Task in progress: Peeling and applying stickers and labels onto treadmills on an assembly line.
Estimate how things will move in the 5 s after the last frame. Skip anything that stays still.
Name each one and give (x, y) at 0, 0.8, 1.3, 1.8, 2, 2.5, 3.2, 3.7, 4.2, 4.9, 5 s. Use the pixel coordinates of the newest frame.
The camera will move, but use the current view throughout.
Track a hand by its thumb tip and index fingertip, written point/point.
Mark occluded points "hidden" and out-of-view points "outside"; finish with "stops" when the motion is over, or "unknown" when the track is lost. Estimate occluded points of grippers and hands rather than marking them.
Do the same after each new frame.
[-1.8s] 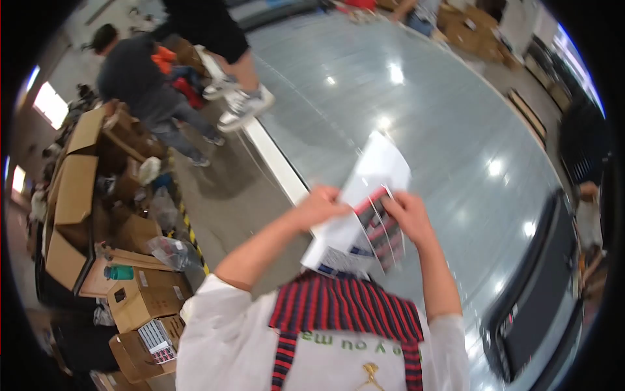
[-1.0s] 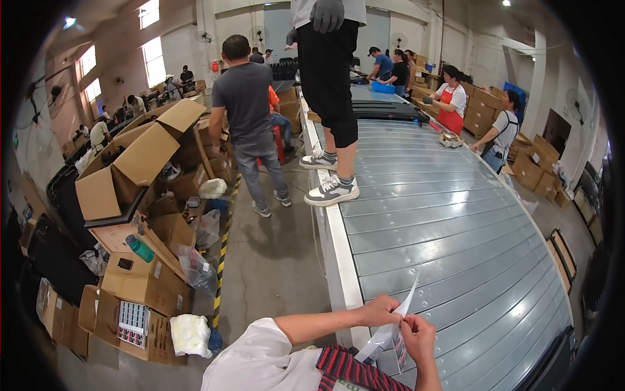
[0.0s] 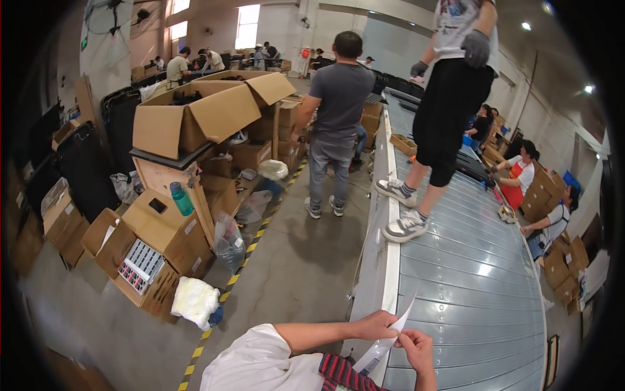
white sticker sheets with red and black labels: (388, 340) (398, 341) (388, 361) (372, 349) (369, 346) (370, 357) (371, 348) (369, 349) stops
left hand: (394, 333)/(388, 330) (399, 350)/(391, 341) (388, 367)/(388, 361) (369, 354)/(372, 346) (367, 351)/(367, 345) (366, 362)/(368, 354) (363, 355)/(362, 348) (361, 355)/(356, 352) (353, 356)/(348, 352) stops
right hand: (402, 335)/(399, 336) (402, 346)/(398, 347) (395, 367)/(389, 368) (378, 356)/(373, 356) (374, 354)/(370, 352) (373, 361)/(369, 361) (369, 357)/(363, 355) (367, 360)/(362, 357) (361, 360)/(357, 359) (364, 362)/(364, 360) (364, 363)/(364, 361)

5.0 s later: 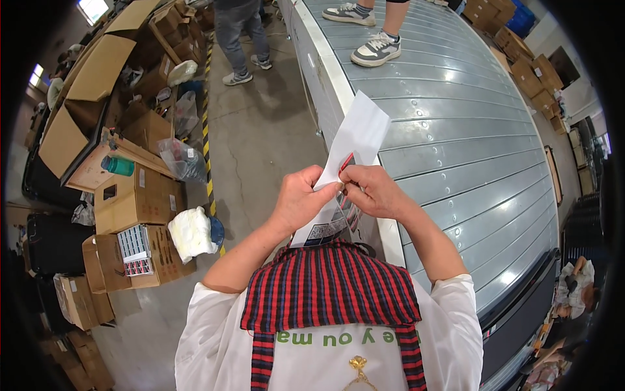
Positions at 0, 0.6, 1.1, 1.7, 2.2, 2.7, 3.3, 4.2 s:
white sticker sheets with red and black labels: (344, 171) (342, 172) (339, 171) (338, 167) (335, 169) (328, 170) (327, 163) (327, 143)
left hand: (337, 186)/(329, 186) (336, 185)/(330, 184) (335, 185)/(330, 184) (334, 181)/(329, 181) (333, 183)/(327, 182) (329, 182)/(326, 179) (330, 173)/(329, 169) (315, 157)/(308, 160)
right hand: (350, 185)/(349, 183) (351, 189)/(345, 192) (348, 187)/(346, 186) (347, 182)/(343, 183) (346, 182)/(342, 184) (344, 181)/(336, 183) (345, 177)/(345, 180) (316, 196)/(306, 178)

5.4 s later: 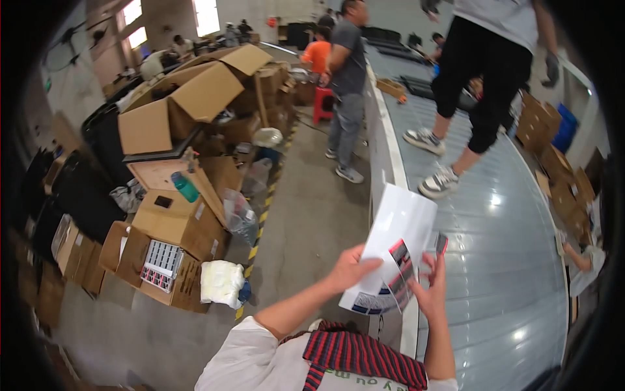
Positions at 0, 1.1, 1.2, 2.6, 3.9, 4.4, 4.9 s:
white sticker sheets with red and black labels: (392, 251) (422, 272) (426, 272) (455, 321) (438, 259) (444, 290) (447, 295)
small red and black sticker: (441, 243) (476, 246) (482, 252) (489, 322) (475, 257) (484, 290) (482, 292)
left hand: (377, 262)/(380, 253) (415, 284)/(416, 274) (416, 284)/(417, 274) (437, 309)/(449, 308) (409, 244)/(420, 242) (421, 272)/(434, 271) (424, 277)/(437, 277)
right hand: (409, 280)/(441, 251) (450, 262)/(472, 256) (450, 265)/(474, 258) (468, 347)/(487, 331) (457, 273)/(472, 264) (465, 305)/(480, 297) (466, 306)/(478, 298)

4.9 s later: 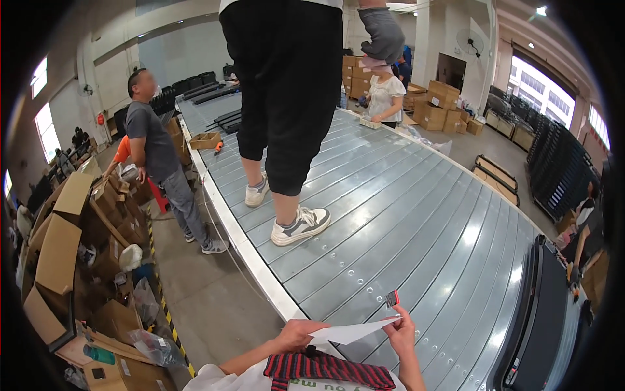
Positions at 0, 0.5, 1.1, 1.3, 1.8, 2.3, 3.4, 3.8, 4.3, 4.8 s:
white sticker sheets with red and black labels: (353, 331) (342, 319) (319, 312) (322, 319) (298, 318) (274, 315) (325, 345) (323, 341) (292, 319) (260, 295)
small red and black sticker: (393, 298) (396, 293) (384, 267) (375, 268) (348, 269) (283, 259) (359, 304) (325, 288) (264, 229) (285, 194)
left hand: (316, 335)/(328, 327) (306, 316)/(317, 309) (298, 303)/(306, 302) (294, 309)/(304, 306) (282, 317)/(292, 311) (250, 313)/(263, 306) (293, 327)/(309, 326) (291, 331)/(304, 326) (264, 318)/(275, 311) (236, 287)/(246, 283)
right hand: (384, 323)/(394, 306) (382, 315)/(393, 302) (372, 289)/(386, 276) (365, 290)/(377, 277) (344, 291)/(352, 277) (288, 282)/(288, 264) (357, 323)/(361, 312) (338, 311)/(339, 300) (273, 242)/(268, 230) (286, 201)/(290, 199)

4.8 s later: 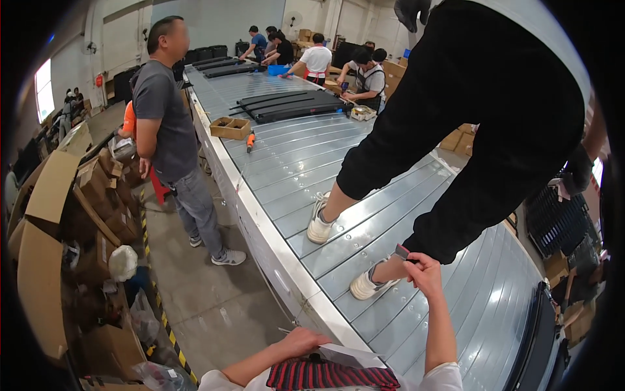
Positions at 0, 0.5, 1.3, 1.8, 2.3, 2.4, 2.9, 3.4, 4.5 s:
white sticker sheets with red and black labels: (350, 356) (358, 350) hidden hidden (364, 350) (365, 350) hidden hidden hidden
small red and black sticker: (402, 252) (381, 256) (384, 242) (355, 303) (353, 311) (353, 314) (364, 318) (354, 319) (340, 315)
left hand: (315, 347)/(329, 342) (328, 351)/(340, 343) (352, 338)/(356, 329) (344, 346)/(353, 337) (343, 350)/(354, 342) (345, 351)/(357, 343) (354, 347)/(365, 343) (348, 345)/(361, 339) (337, 343)/(346, 338)
right hand: (406, 264)/(406, 259) (387, 267)/(389, 260) (388, 255)/(387, 251) (360, 311)/(359, 308) (357, 318)/(357, 314) (357, 322)/(356, 318) (368, 325)/(367, 323) (359, 324)/(359, 323) (346, 322)/(345, 320)

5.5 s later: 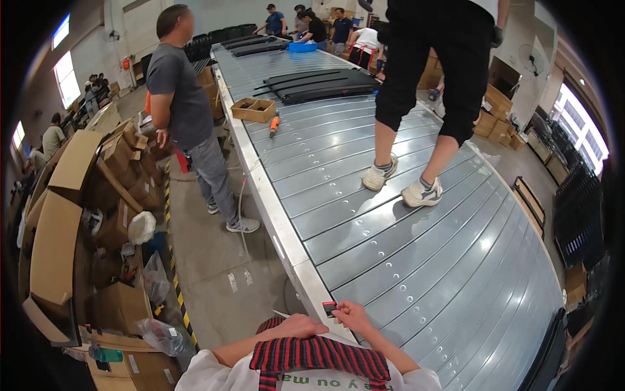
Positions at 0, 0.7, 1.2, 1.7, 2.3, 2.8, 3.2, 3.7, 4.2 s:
small red and black sticker: (330, 308) (293, 266) (285, 251) (291, 250) (293, 255) (286, 253) (281, 246) stops
left hand: (315, 338)/(324, 332) (275, 295)/(280, 291) (255, 272)/(257, 268) (261, 267)/(268, 266) (263, 269)/(268, 268) (256, 263)/(261, 261) (252, 257)/(257, 256) (249, 256)/(256, 254) (248, 253)/(255, 251)
right hand: (333, 312)/(336, 312) (297, 273)/(300, 272) (285, 258)/(289, 258) (291, 257)/(296, 257) (294, 262)/(298, 262) (287, 259)/(291, 259) (283, 252)/(286, 253) (278, 251)/(283, 252) (278, 250)/(282, 251)

